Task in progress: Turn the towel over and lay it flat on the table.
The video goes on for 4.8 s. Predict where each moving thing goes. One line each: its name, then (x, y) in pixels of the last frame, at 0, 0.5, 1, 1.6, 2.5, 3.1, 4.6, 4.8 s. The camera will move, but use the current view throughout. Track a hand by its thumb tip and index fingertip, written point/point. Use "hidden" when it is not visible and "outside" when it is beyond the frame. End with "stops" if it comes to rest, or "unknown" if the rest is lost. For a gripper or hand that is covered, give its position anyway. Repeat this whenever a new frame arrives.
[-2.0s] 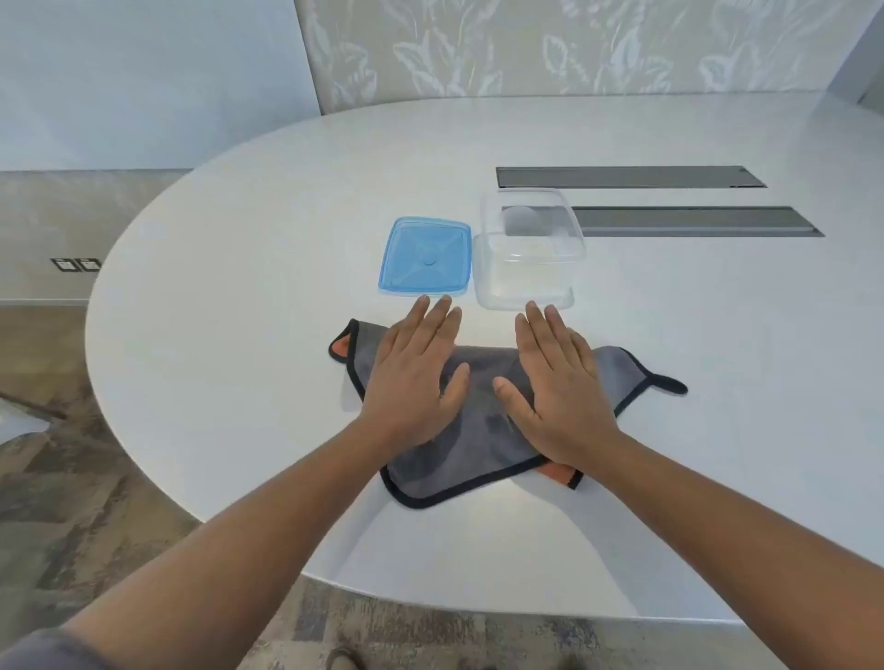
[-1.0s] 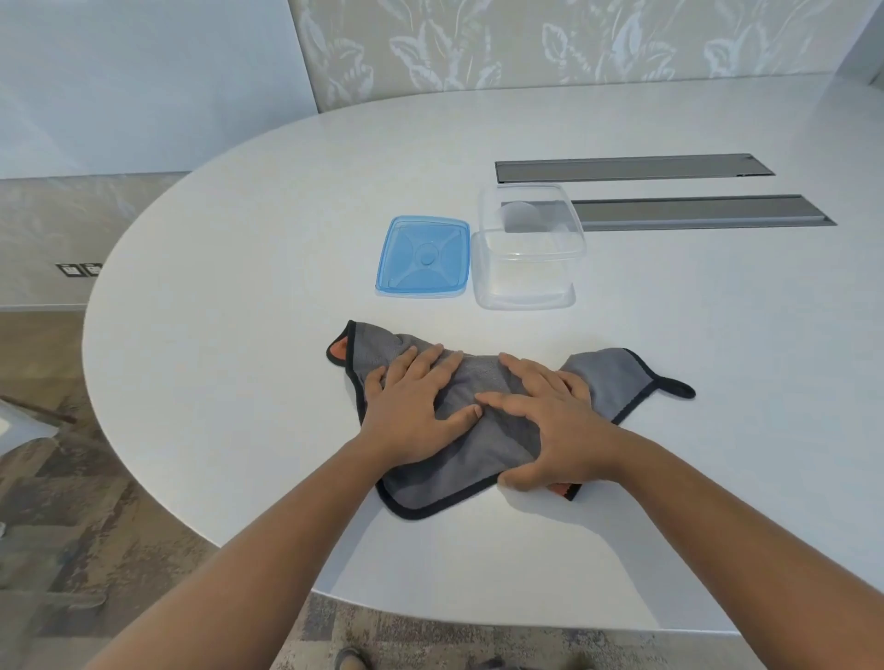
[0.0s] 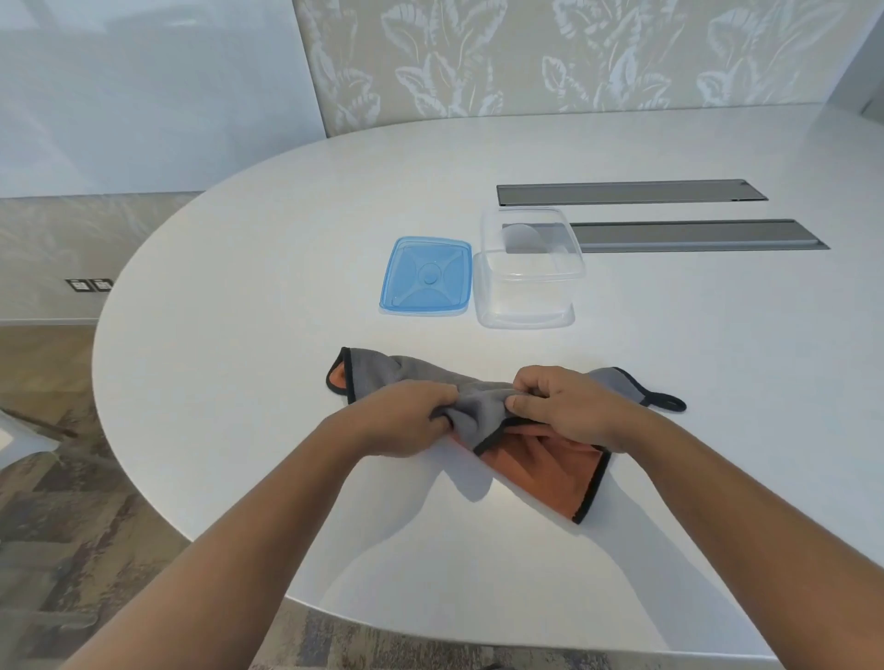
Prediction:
gray and orange towel with black trim: (497, 421) (505, 449) (495, 441) (485, 427) (482, 404) (476, 395) (481, 381) (481, 380)
left hand: (449, 414)/(448, 427) (456, 417)/(430, 393) (405, 376)/(402, 385) (370, 363)/(354, 369) (493, 437)/(485, 442) (498, 476)/(476, 446) (504, 417)/(504, 416) (516, 422)/(503, 404)
right hand: (505, 400)/(517, 413) (551, 427)/(560, 411) (572, 365)/(561, 337) (522, 401)/(529, 380) (531, 395)/(541, 391) (546, 399)/(576, 411) (562, 377)/(562, 393) (558, 380)/(561, 398)

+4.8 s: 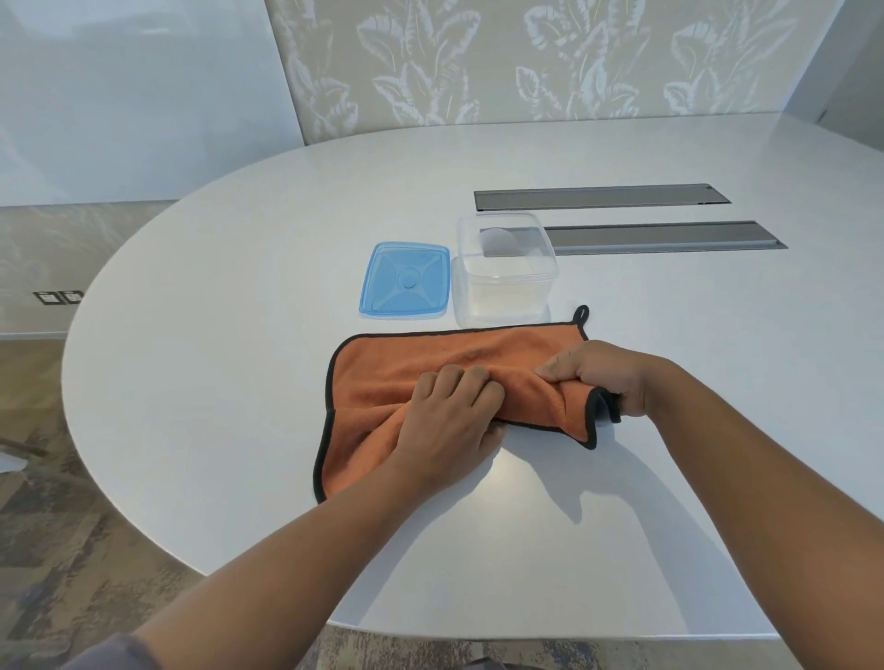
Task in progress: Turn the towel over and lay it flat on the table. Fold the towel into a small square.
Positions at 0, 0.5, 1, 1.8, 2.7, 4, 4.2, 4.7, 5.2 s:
gray and orange towel with black trim: (459, 380) (455, 387) (451, 404) (468, 442) (473, 460) stops
left hand: (494, 420)/(481, 403) (483, 433)/(486, 418) (483, 465)/(481, 467) (520, 552)/(521, 544) (462, 430)/(429, 364) (456, 376)/(449, 346) (405, 352)/(404, 334) (370, 352)/(376, 338) (358, 341)/(368, 334)
right hand: (534, 378)/(537, 395) (525, 376)/(532, 399) (528, 398)/(512, 403) (499, 394)/(500, 358) (496, 395)/(511, 352) (502, 375)/(509, 345) (551, 359)/(538, 350) (559, 350)/(554, 346) (563, 338)/(555, 338)

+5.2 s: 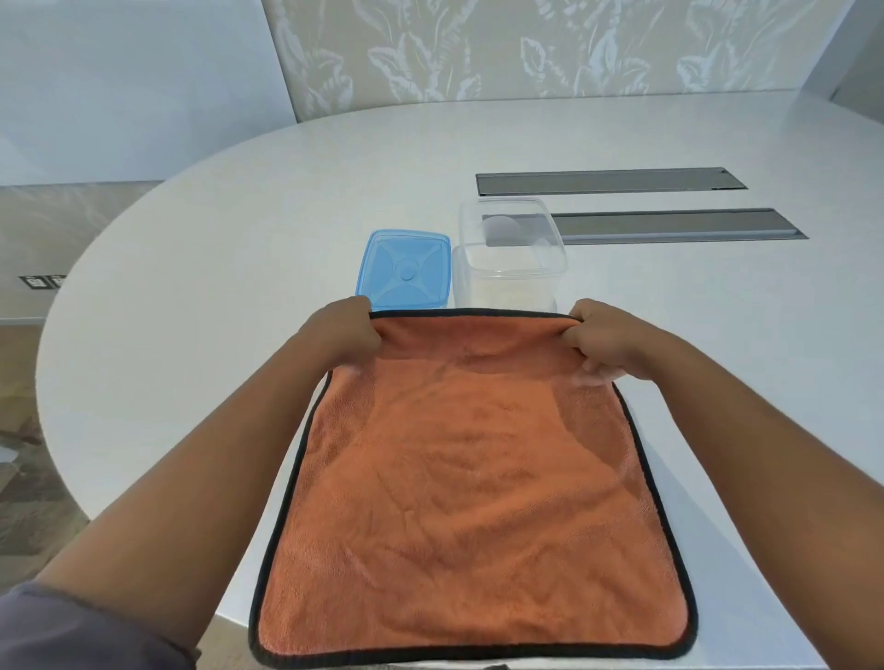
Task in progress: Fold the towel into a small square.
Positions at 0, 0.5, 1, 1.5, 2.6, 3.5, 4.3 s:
gray and orange towel with black trim: (474, 470) (467, 398) (467, 420) stops
left hand: (353, 341)/(364, 333) (346, 319)/(344, 316) (324, 365)/(334, 366) (324, 418)/(335, 422) (422, 499)/(402, 467) (467, 501)/(462, 484) (468, 439)/(429, 367)
right hand: (573, 339)/(564, 338) (575, 318)/(576, 312) (596, 373)/(599, 371) (607, 422)/(587, 425) (561, 501)/(561, 465) (520, 496)/(535, 486) (516, 389)/(541, 348)

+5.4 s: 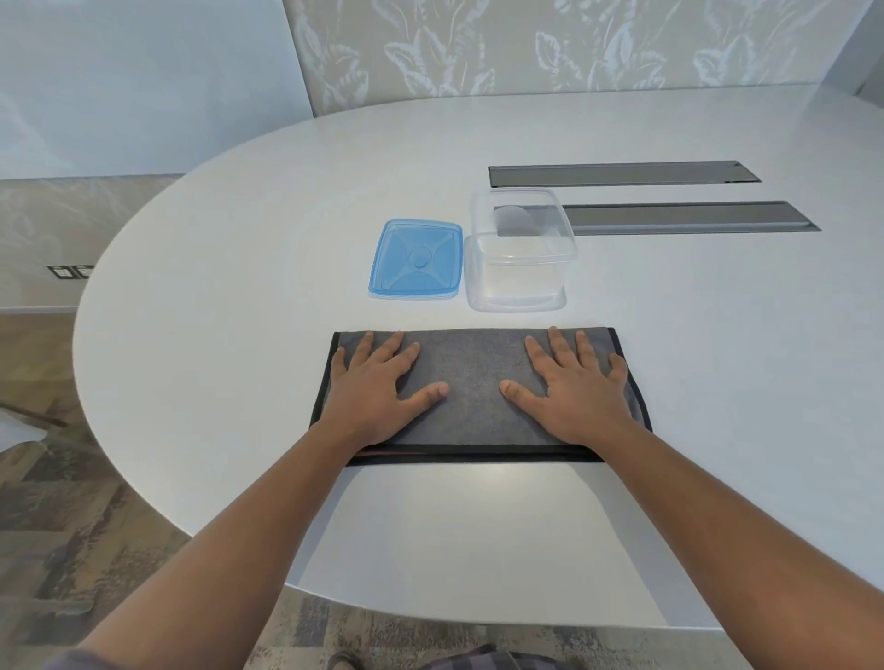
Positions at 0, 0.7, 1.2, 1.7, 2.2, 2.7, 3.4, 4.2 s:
gray and orange towel with black trim: (478, 394) (474, 394) (474, 394) (471, 385) (510, 385) (539, 386) (527, 390) (506, 388)
left hand: (442, 382)/(415, 341) (372, 372)/(333, 344) (370, 374)/(358, 363) (393, 317)/(390, 290) (530, 310)/(521, 287) (534, 375)/(519, 330) (556, 404)/(528, 346) (488, 374)/(479, 336)
right hand: (506, 380)/(530, 333) (477, 343)/(497, 310) (461, 359)/(476, 321) (451, 348)/(452, 311) (526, 297)/(474, 317) (574, 350)/(558, 357) (539, 349)/(541, 320) (515, 365)/(541, 331)

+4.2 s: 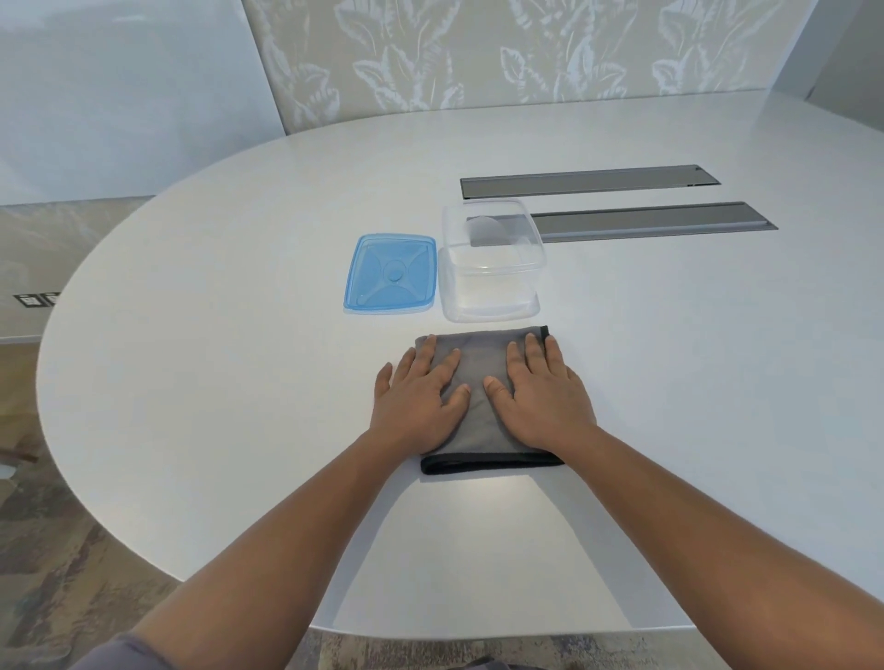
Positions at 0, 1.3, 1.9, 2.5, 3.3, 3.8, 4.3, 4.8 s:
left hand: (464, 385)/(454, 347) (447, 397)/(425, 336) (447, 410)/(436, 335) (463, 370)/(478, 334) (492, 387)/(488, 341) (492, 386)/(492, 343) (505, 394)/(496, 342) (518, 394)/(501, 344)
right hand: (490, 375)/(515, 339) (441, 340)/(460, 319) (446, 333)/(427, 330) (452, 338)/(432, 343) (506, 342)/(472, 342) (507, 329)/(509, 317) (494, 343)/(501, 341) (510, 364)/(504, 317)

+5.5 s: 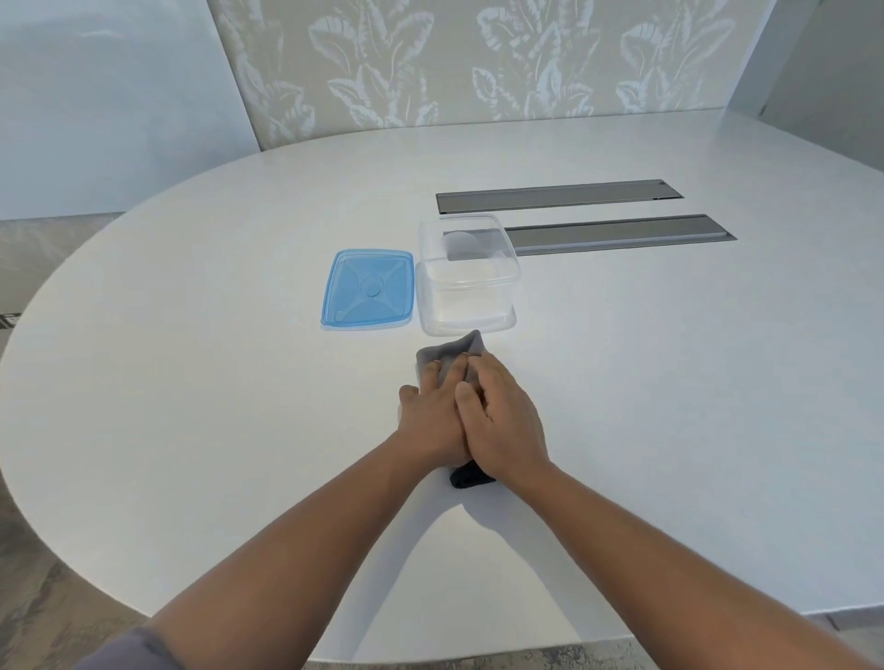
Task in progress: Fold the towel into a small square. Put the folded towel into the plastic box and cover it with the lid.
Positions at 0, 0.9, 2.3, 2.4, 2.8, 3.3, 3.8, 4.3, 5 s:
gray and orange towel with black trim: (463, 405) (464, 403) (467, 211) (468, 208) (468, 245) (468, 269) (472, 269) (468, 271) (460, 267)
left hand: (488, 422)/(484, 365) (421, 358)/(401, 336) (450, 187)/(417, 165) (448, 197)/(412, 161) (449, 235)/(455, 217) (454, 268)/(449, 231) (465, 281)/(476, 257) (480, 287)/(483, 257) (395, 256)/(396, 235)
right hand: (467, 387)/(460, 376) (470, 402)/(487, 362) (484, 193)/(483, 188) (485, 191)/(483, 189) (479, 232)/(475, 223) (472, 258)/(476, 240) (494, 252)/(492, 221) (497, 257)/(498, 242) (496, 262)/(501, 244)

